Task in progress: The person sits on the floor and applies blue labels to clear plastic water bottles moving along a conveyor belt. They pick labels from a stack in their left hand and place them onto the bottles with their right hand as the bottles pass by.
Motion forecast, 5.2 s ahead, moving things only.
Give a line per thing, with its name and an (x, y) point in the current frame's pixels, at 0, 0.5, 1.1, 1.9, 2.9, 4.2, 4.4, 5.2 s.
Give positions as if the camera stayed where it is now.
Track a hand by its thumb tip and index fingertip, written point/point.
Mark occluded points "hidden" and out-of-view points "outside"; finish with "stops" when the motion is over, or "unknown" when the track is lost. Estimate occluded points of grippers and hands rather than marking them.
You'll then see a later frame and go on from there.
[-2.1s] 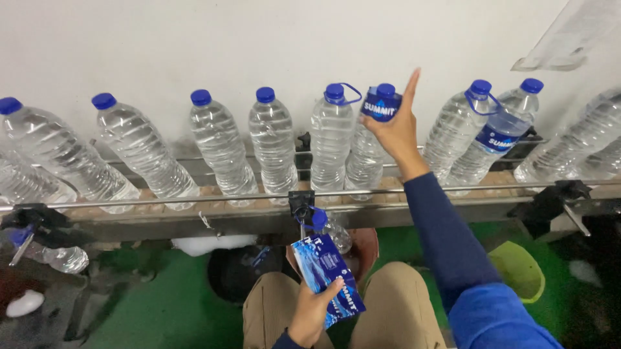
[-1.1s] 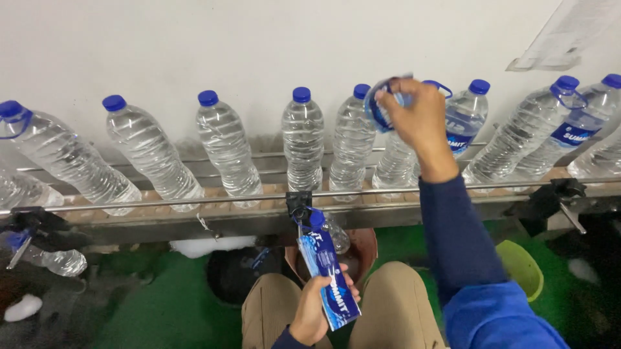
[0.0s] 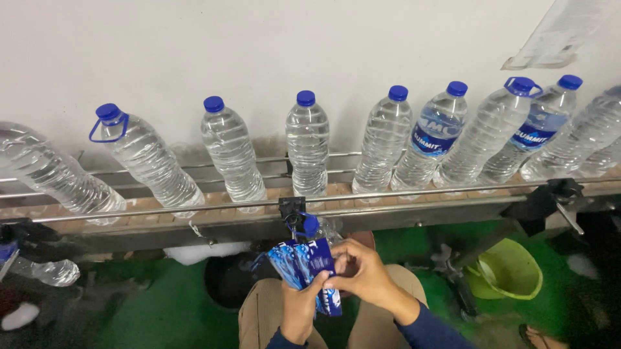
stack of blue labels: (303, 271) (294, 267) (300, 175) (358, 246) (372, 271) (343, 262) (351, 260) (360, 296)
blue sleeve label: (324, 269) (333, 272) (435, 90) (471, 130) outside stops
blue sleeve label: hidden hidden hidden hidden (486, 149) (613, 109) stops
blue sleeve label: hidden hidden hidden hidden hidden (392, 254) (427, 242) (511, 104)
left hand: (326, 271)/(314, 256) (325, 272)/(305, 255) (334, 184)/(317, 179) (362, 245)/(371, 239) (376, 270)/(388, 266) (375, 270)/(361, 264) (369, 265)/(364, 263) (366, 301)/(380, 300)
right hand: (329, 282)/(332, 250) (341, 273)/(333, 260) (417, 86)/(427, 83) (431, 146)/(515, 116) (490, 145)/(489, 147) (393, 267)/(394, 246) (426, 242)/(420, 241) (485, 111)/(567, 69)

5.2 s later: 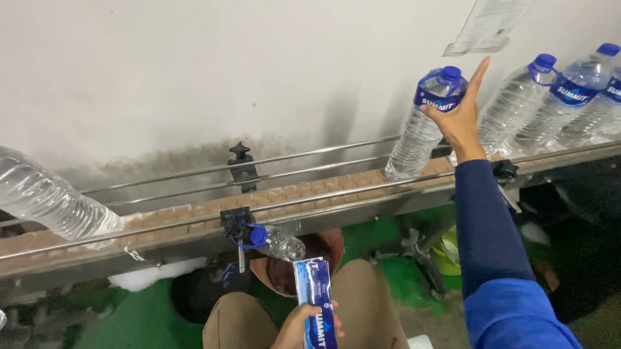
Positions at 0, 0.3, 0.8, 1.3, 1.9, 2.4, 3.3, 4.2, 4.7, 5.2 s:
stack of blue labels: (316, 302) (314, 309) (268, 302) (210, 326) outside (254, 337) (259, 331) (248, 334) (258, 327) (253, 326)
blue sleeve label: (439, 97) (451, 126) (475, 120) hidden hidden hidden hidden hidden hidden hidden
blue sleeve label: hidden hidden hidden outside (123, 172) (184, 142) (316, 159) (314, 167) stops
blue sleeve label: hidden hidden hidden hidden hidden hidden hidden (185, 102) (230, 139) (293, 140)
left hand: (321, 307)/(337, 303) (320, 317)/(335, 305) (285, 306)/(275, 293) (235, 326)/(228, 317) outside (258, 347)/(277, 332) (271, 327)/(263, 317) (251, 336)/(267, 320) (263, 322)/(259, 314) (263, 323)/(254, 313)
right hand: (420, 104)/(488, 58) (429, 128)/(499, 103) (284, 319)/(285, 284) outside/(214, 327) (241, 155)/(248, 160) (257, 143)/(261, 86) (330, 157)/(383, 120) (198, 108)/(217, 113) (229, 143)/(278, 90) (286, 139)/(340, 97)

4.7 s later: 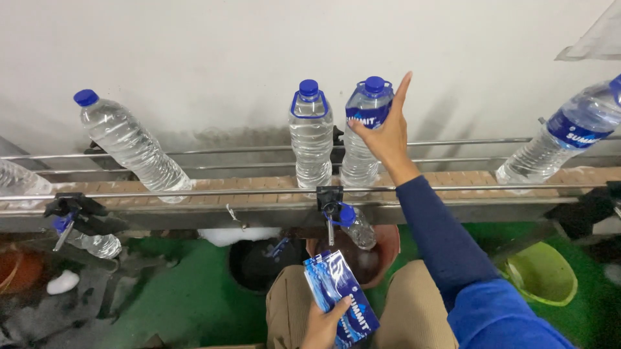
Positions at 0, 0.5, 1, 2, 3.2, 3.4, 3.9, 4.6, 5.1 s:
stack of blue labels: (341, 297) (336, 295) (330, 291) (326, 300) (271, 281) (301, 294) (307, 302) (304, 299) (269, 286)
blue sleeve label: (369, 114) (419, 124) (459, 127) (544, 131) hidden hidden hidden hidden hidden
blue sleeve label: hidden hidden hidden (297, 77) (399, 140) stops
blue sleeve label: hidden hidden hidden hidden (286, 293) (233, 206) (212, 121) (308, 156) (537, 145)
left hand: (349, 292)/(339, 286) (349, 294)/(335, 284) (341, 289)/(324, 285) (332, 301)/(339, 289) (293, 283)/(285, 273) (303, 296)/(317, 282) (316, 298)/(307, 295) (318, 292)/(301, 284) (284, 287)/(284, 280)
right hand: (350, 121)/(411, 74) (401, 123)/(469, 87) (437, 134)/(509, 96) (294, 89)/(306, 77) (320, 283)/(319, 282) (276, 171)/(281, 178) (230, 110)/(249, 61) (309, 159)/(361, 106) (301, 264)/(299, 266)

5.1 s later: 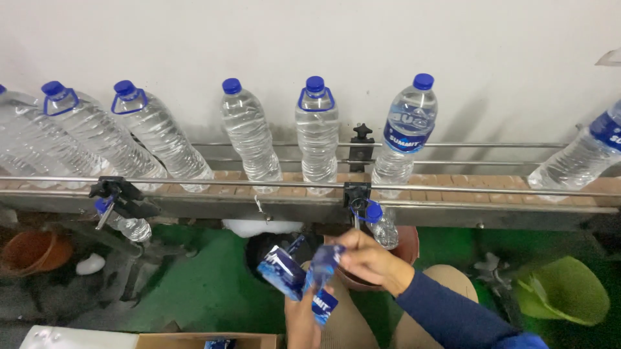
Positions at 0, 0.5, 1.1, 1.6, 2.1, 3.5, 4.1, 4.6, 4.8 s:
stack of blue labels: (293, 279) (337, 301) (335, 298) (331, 290) (333, 284) (297, 275) (362, 295) (367, 295) (370, 297)
blue sleeve label: (325, 264) (263, 101) (335, 129) outside stops
blue sleeve label: hidden hidden hidden hidden (370, 179) outside stops
blue sleeve label: hidden hidden hidden hidden hidden (355, 275) (385, 75) (475, 42) (454, 73)
left hand: (309, 281)/(307, 274) (344, 299)/(344, 291) (348, 293)/(330, 282) (346, 288)/(326, 282) (336, 280)/(349, 271) (326, 277)/(312, 273) (367, 295)/(377, 286) (376, 292)/(370, 284) (381, 294)/(372, 289)
right hand: (333, 256)/(329, 259) (259, 97)/(268, 73) (320, 131)/(375, 85) (353, 172)/(410, 126) (361, 169)/(363, 173) (370, 275)/(378, 278) (363, 83)/(373, 77) (438, 60)/(455, 69) (425, 79)/(454, 71)

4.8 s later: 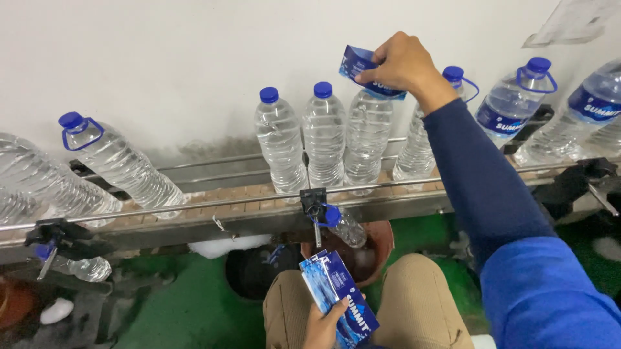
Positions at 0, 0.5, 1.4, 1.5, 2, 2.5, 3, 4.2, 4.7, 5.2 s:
stack of blue labels: (338, 297) (340, 292) (350, 271) (363, 277) (364, 287) (353, 286) (287, 278) (320, 284) (305, 282) (332, 292)
blue sleeve label: (369, 73) (418, 88) (516, 115) (516, 115) (516, 115) (516, 115) (516, 115) hidden hidden hidden
blue sleeve label: hidden hidden (407, 226) (441, 139) (472, 79) (495, 114) (543, 105) hidden hidden hidden
blue sleeve label: hidden hidden hidden hidden hidden hidden (345, 274) (583, 101) stops
blue sleeve label: hidden hidden hidden hidden hidden hidden hidden hidden (300, 221) (296, 101)
left hand: (346, 293)/(340, 288) (352, 288)/(337, 282) (357, 265)/(361, 256) (364, 274)/(377, 266) (374, 284)/(368, 280) (370, 287)/(354, 271) (316, 273)/(306, 268) (334, 281)/(313, 276) (306, 276)/(315, 265) (339, 289)/(336, 284)
right hand: (355, 77)/(381, 66) (400, 102)/(458, 48) (407, 212)/(404, 216) (421, 142)/(420, 147) (449, 85)/(494, 40) (464, 122)/(548, 91) (358, 284)/(355, 280) (347, 188)/(394, 142) (311, 205)/(310, 208) (287, 113)/(299, 64)

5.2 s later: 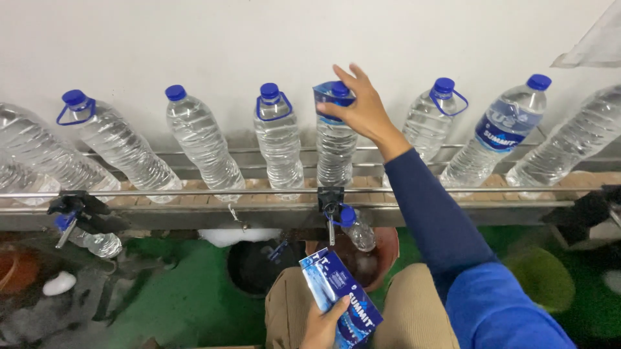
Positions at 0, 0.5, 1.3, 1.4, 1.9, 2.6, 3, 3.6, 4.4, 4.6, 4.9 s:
stack of blue labels: (340, 296) (332, 295) (336, 297) (338, 300) (338, 296) (330, 293) (290, 281) (331, 301) (342, 302) (336, 303) (334, 300)
blue sleeve label: (333, 102) (383, 142) (462, 139) (462, 139) (462, 139) (462, 139) (462, 139) hidden hidden hidden hidden
blue sleeve label: hidden hidden (387, 91) (354, 85) (368, 125) outside stops
blue sleeve label: hidden hidden hidden hidden hidden hidden (347, 280) (344, 72) (417, 125) (440, 103) (455, 139)
left hand: (348, 294)/(343, 289) (342, 294)/(328, 281) (340, 296)/(350, 282) (344, 302)/(352, 286) (351, 295)/(339, 285) (348, 292)/(330, 281) (320, 278)/(308, 274) (334, 300)/(344, 284) (357, 300)/(344, 286) (358, 301)/(331, 286) (353, 298)/(331, 283)
right hand: (318, 113)/(335, 67) (359, 155)/(425, 114) (338, 104)/(346, 113) (324, 90)/(334, 88) (345, 133)/(403, 87) (388, 168)/(459, 132) (358, 292)/(353, 289) (339, 85)/(370, 86) (395, 137)/(457, 96) (418, 118)/(488, 70) (437, 149)/(500, 121)

